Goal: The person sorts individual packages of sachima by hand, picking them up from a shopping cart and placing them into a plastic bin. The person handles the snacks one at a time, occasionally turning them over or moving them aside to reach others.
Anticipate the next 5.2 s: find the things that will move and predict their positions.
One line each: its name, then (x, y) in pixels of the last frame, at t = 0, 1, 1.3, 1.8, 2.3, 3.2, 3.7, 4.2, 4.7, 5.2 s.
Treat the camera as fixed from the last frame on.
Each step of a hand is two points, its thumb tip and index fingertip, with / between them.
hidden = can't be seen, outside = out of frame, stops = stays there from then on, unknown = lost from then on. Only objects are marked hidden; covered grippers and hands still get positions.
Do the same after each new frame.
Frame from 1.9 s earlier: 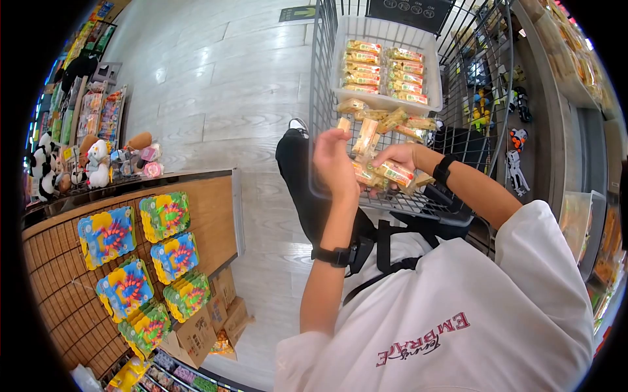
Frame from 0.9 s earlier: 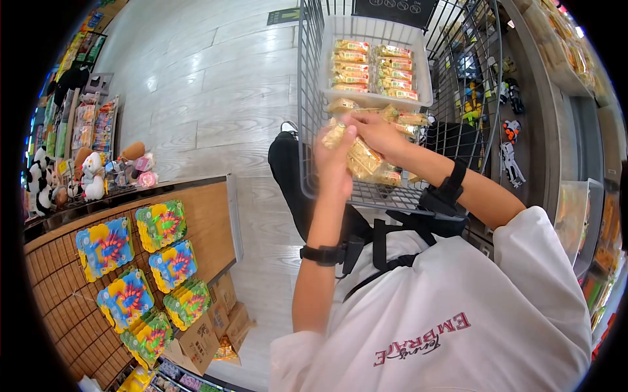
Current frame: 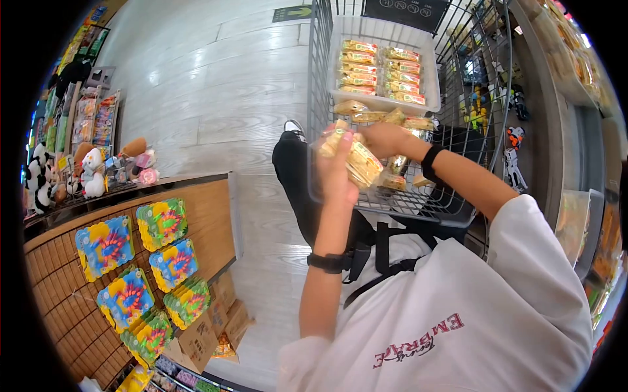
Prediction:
yellow sachima package: (361, 163) (357, 162) (362, 161) (372, 171) (363, 179) (360, 166) stops
yellow sachima package: (394, 181) (397, 169) (398, 118) (383, 127) (409, 116) (352, 42) (360, 43) stops
yellow sachima package: hidden hidden (382, 140) (394, 167) (392, 153) (380, 139) (380, 138) (400, 121) (381, 127) (373, 123)
yellow sachima package: hidden hidden hidden hidden (371, 146) (366, 135) (358, 136) (368, 144) stops
left hand: (350, 134)/(338, 123) (345, 137)/(340, 126) (340, 136)/(345, 127) (362, 149)/(355, 111) (355, 158)/(357, 111) (352, 142)/(355, 117) (344, 142)/(343, 111) (346, 147)/(348, 117) (347, 147)/(350, 116) (344, 146)/(345, 118)
right hand: (369, 153)/(363, 137) (384, 164)/(378, 159) (397, 114)/(376, 110) (369, 123)/(363, 107) (404, 94)/(393, 99) (360, 46)/(354, 33) (373, 126)/(364, 120) (373, 110)/(363, 104) (380, 130)/(368, 97) (380, 137)/(368, 104)

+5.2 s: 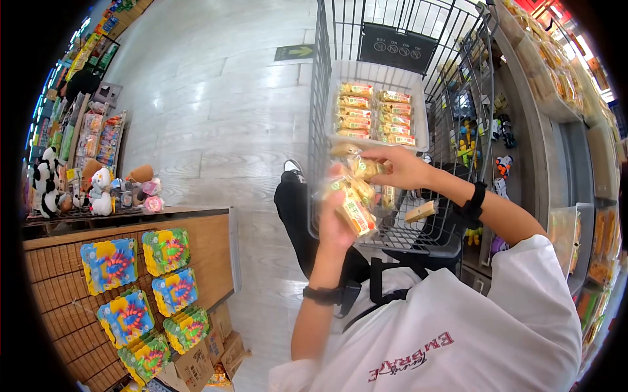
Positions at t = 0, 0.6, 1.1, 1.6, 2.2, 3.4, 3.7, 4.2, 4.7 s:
yellow sachima package: (353, 209) (356, 211) (358, 213) (357, 218) (355, 212) (353, 205) (355, 200) (356, 185) (349, 111)
yellow sachima package: (366, 168) (348, 92) (356, 99) stops
yellow sachima package: (362, 189) (366, 188) (368, 187) (362, 173) (354, 149) (358, 100) (350, 108) stops
left hand: (340, 189)/(342, 163) (348, 189)/(347, 163) (349, 195)/(349, 164) (351, 199)/(351, 165) (349, 193)/(345, 163) (340, 186)/(337, 161) (339, 184)/(333, 161) (341, 181)/(327, 164) (342, 180)/(335, 166)
right hand: (372, 179)/(362, 149) (357, 97)/(353, 87) (356, 173)/(342, 159) (364, 168)/(349, 153) (366, 158)/(355, 141) (362, 104)/(374, 100) (354, 104)/(360, 105) (358, 190)/(344, 164) (361, 116)/(361, 100)

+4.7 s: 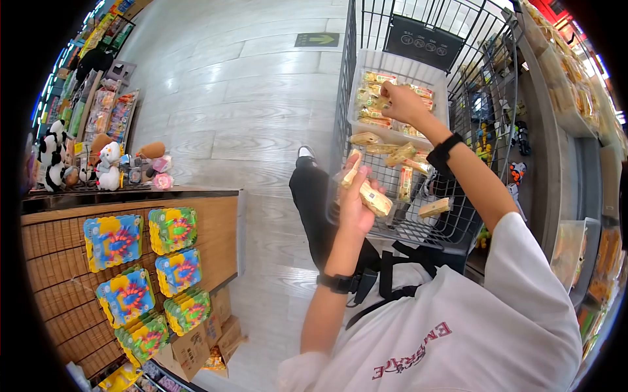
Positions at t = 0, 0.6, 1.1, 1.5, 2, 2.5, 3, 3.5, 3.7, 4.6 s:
yellow sachima package: (372, 197) (376, 184) (371, 169) (389, 133) (402, 113) hidden hidden hidden hidden (418, 111)
left hand: (365, 168)/(358, 154) (351, 173)/(364, 158) (366, 166)/(367, 163) (366, 165)/(366, 165) (381, 172)/(377, 167) (383, 174)/(379, 167) (383, 173)/(381, 166) (382, 174)/(381, 167) (382, 174)/(381, 168) (395, 184)/(398, 176)
right hand: (386, 107)/(387, 91) (371, 126)/(372, 123) (384, 179)/(373, 156) (386, 123)/(389, 106) (388, 119)/(394, 114) (392, 108)/(398, 107) (384, 97)/(381, 89) (389, 88)/(400, 89) (391, 87)/(397, 90) (427, 204)/(425, 189)

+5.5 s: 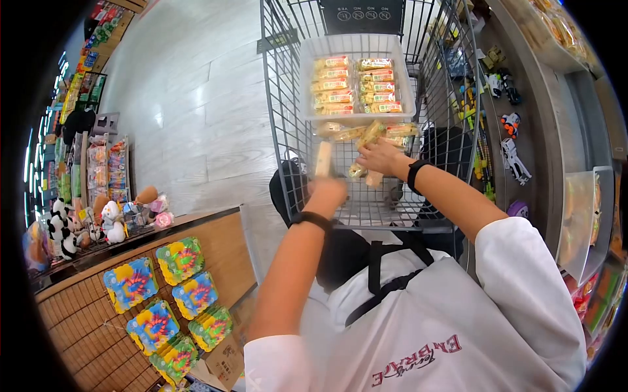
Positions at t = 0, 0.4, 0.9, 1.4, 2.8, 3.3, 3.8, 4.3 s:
yellow sachima package: (374, 176) (358, 169) (371, 147) (358, 141) (336, 148) (328, 150) (311, 194) (311, 193)
yellow sachima package: (323, 160) (327, 146) hidden hidden (348, 165) (342, 176) (333, 229) (333, 227)
yellow sachima package: (316, 186) (345, 174) (351, 161) (352, 172) hidden hidden hidden hidden
yellow sachima package: (358, 169) (366, 166) (377, 163) (374, 168) (371, 176) (364, 180) (355, 212) (354, 213)
yellow sachima package: (371, 134) (371, 134) (371, 134) (371, 134) hidden hidden (314, 138) (331, 139)
left hand: (338, 191)/(335, 190) (339, 166)/(335, 164) (345, 173)/(339, 164) (363, 159)/(356, 148) (342, 147)/(349, 146) (333, 151)/(343, 145) (316, 198)/(326, 178) (318, 198)/(330, 177)
right hand: (375, 162)/(361, 156) (371, 166)/(365, 151) (380, 162)/(382, 149) (364, 138)/(371, 129) (346, 140)/(342, 138) (344, 131)/(341, 139) (322, 160)/(318, 151) (335, 133)/(326, 134)

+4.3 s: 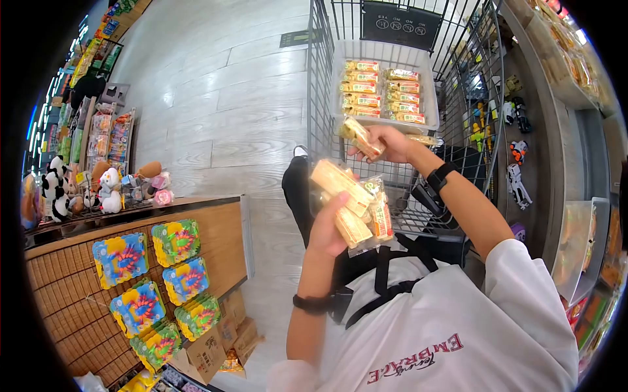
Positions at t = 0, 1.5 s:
yellow sachima package: (341, 186) (339, 174)
yellow sachima package: (380, 212) (382, 192)
yellow sachima package: (361, 138) (405, 74)
left hand: (348, 192)/(359, 174) (341, 181)/(350, 162)
right hand: (365, 133)/(354, 134) (383, 181)/(372, 160)

